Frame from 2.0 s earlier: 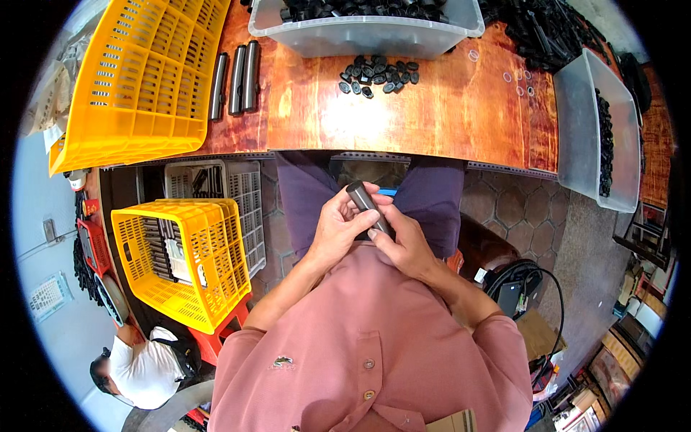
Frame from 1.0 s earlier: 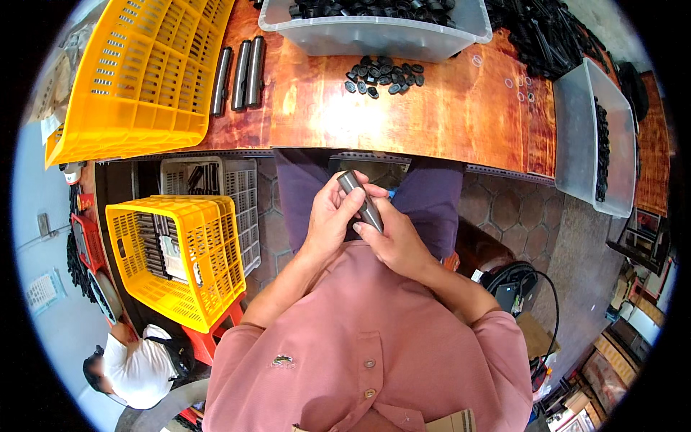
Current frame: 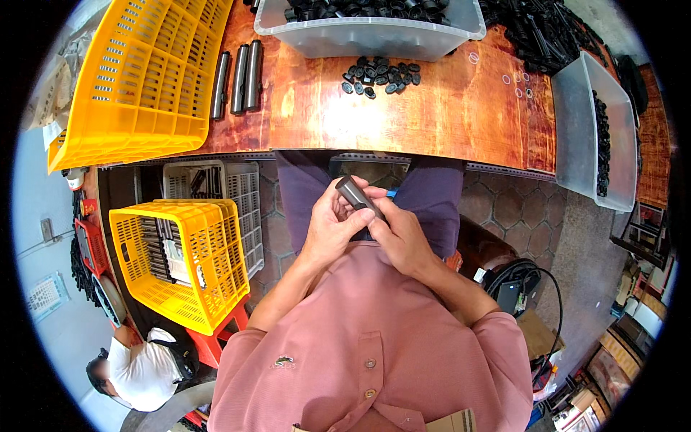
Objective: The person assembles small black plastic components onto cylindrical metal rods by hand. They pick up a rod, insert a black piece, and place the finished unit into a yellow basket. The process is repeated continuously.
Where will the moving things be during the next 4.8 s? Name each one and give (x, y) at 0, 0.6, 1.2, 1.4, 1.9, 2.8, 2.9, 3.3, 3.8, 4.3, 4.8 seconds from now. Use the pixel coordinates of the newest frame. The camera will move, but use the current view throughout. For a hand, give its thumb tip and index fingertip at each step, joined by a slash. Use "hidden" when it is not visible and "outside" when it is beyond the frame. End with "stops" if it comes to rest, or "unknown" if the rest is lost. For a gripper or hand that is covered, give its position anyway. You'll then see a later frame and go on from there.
left hand: (372, 209)/(364, 182) (373, 199)/(365, 181) (370, 187)/(367, 172) (368, 189)/(366, 175) (383, 206)/(373, 177) (368, 231)/(368, 202) (370, 236)/(368, 205) (366, 238)/(360, 216) (376, 247)/(372, 230) (392, 188)/(384, 167) (394, 153)/(383, 137)
right hand: (371, 218)/(366, 202) (369, 220)/(374, 195) (366, 217)/(376, 194) (367, 220)/(377, 196) (372, 221)/(377, 194) (390, 231)/(393, 209) (390, 233)/(396, 212) (387, 236)/(394, 219) (390, 246)/(395, 232) (414, 185)/(419, 171) (414, 157)/(423, 146)

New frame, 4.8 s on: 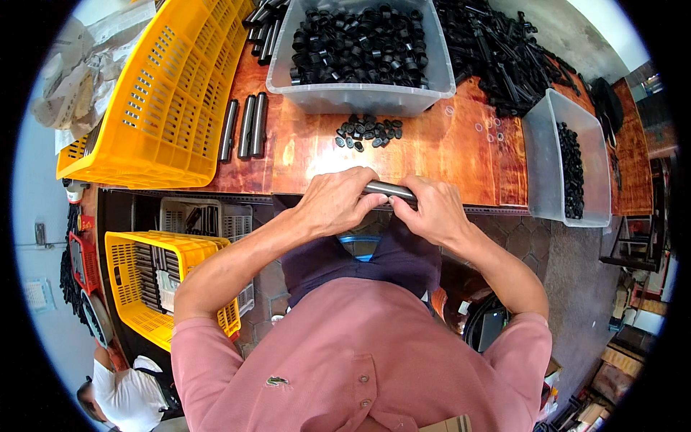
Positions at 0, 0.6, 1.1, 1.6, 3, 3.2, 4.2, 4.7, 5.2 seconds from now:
left hand: (379, 199)/(370, 185) (367, 196)/(361, 182) (373, 175)/(367, 161) (379, 177)/(372, 160) (399, 181)/(383, 164) (407, 179)/(387, 163) (407, 169)/(401, 159) (403, 201)/(402, 158) (391, 189)/(389, 163)
right hand: (396, 201)/(404, 192) (390, 195)/(399, 186) (391, 177)/(398, 169) (392, 179)/(407, 172) (420, 176)/(421, 167) (428, 173)/(430, 167) (414, 178)/(401, 175) (404, 203)/(396, 195) (408, 202)/(408, 182)

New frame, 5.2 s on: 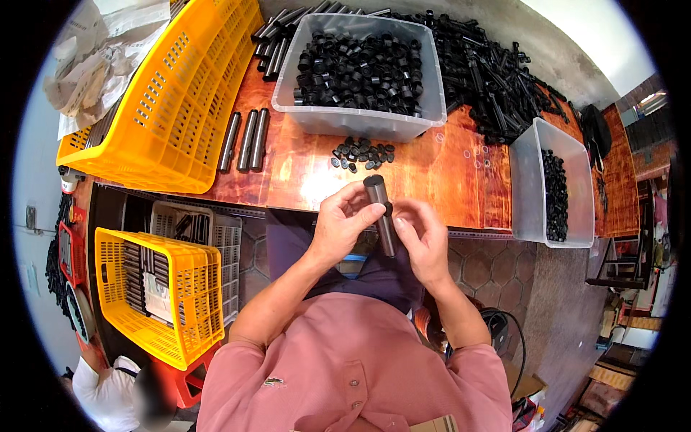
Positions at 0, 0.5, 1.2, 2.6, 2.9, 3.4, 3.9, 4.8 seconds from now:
small black oval plastic insert: (389, 207) (397, 207) (400, 146) (400, 146) hidden hidden hidden hidden
left hand: (382, 208)/(381, 184) (369, 194)/(376, 184) (337, 198)/(353, 196) (361, 225)/(370, 211) (363, 234)/(367, 208) (369, 238)/(363, 204) (369, 242)/(367, 210) (366, 245)/(363, 206)
right hand: (397, 221)/(397, 203) (397, 215)/(402, 199) (380, 171)/(379, 163) (376, 233)/(368, 222) (377, 232)/(377, 221) (373, 233)/(381, 209) (371, 240)/(380, 229) (375, 250)/(380, 229)

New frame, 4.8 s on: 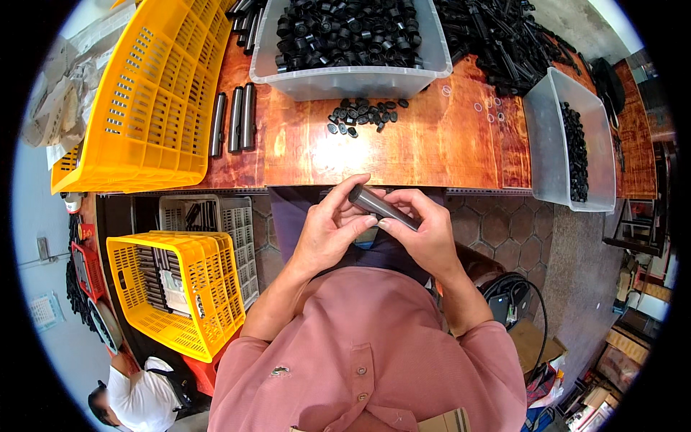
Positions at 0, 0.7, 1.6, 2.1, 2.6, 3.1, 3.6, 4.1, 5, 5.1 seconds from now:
left hand: (374, 219)/(367, 174) (373, 226)/(369, 183) (376, 219)/(363, 194) (375, 210)/(373, 192) (376, 219)/(370, 198) (384, 238)/(379, 217) (385, 244)/(382, 230) (385, 243)/(380, 229) (383, 253)/(372, 240) (381, 251)/(372, 237)
right hand: (385, 222)/(389, 199) (390, 228)/(389, 206) (389, 224)/(392, 203) (390, 221)/(393, 204) (387, 226)/(392, 200) (399, 235)/(397, 223) (403, 234)/(399, 224) (404, 237)/(402, 220) (397, 245)/(396, 230) (396, 245)/(395, 230)

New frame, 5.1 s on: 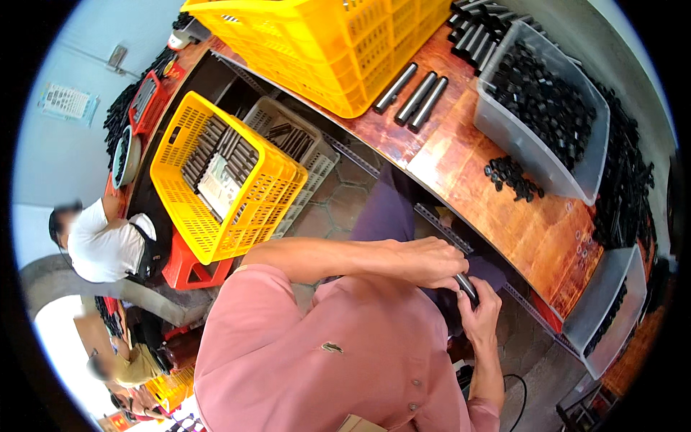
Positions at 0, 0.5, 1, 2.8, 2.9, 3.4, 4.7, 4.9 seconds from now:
left hand: (453, 289)/(452, 273) (447, 288)/(460, 272) (446, 286)/(456, 267) (453, 282)/(456, 266) (451, 281)/(450, 266) (441, 289)/(436, 275) (425, 294)/(421, 284) (423, 295)/(421, 283)
right hand: (462, 292)/(469, 280) (460, 296)/(467, 284) (457, 294)/(468, 277) (461, 290)/(469, 281) (456, 289)/(463, 282) (451, 298)/(455, 288) (433, 303)/(437, 296) (430, 304)/(433, 297)

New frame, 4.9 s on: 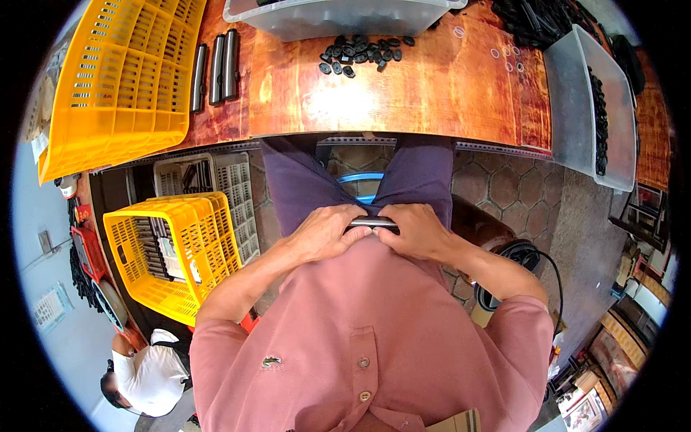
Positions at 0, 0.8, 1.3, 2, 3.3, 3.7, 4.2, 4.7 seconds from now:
left hand: (367, 230)/(362, 217) (375, 181)/(371, 155) (372, 180)/(366, 156) (361, 177)/(357, 152) (368, 190)/(361, 148) (362, 185)/(351, 148) (359, 166)/(355, 138) (358, 173)/(358, 141)
right hand: (384, 231)/(386, 221) (377, 186)/(377, 174) (371, 198)/(372, 173) (368, 187)/(358, 171) (377, 198)/(376, 175) (370, 197)/(370, 166) (371, 179)/(370, 160) (377, 189)/(372, 176)

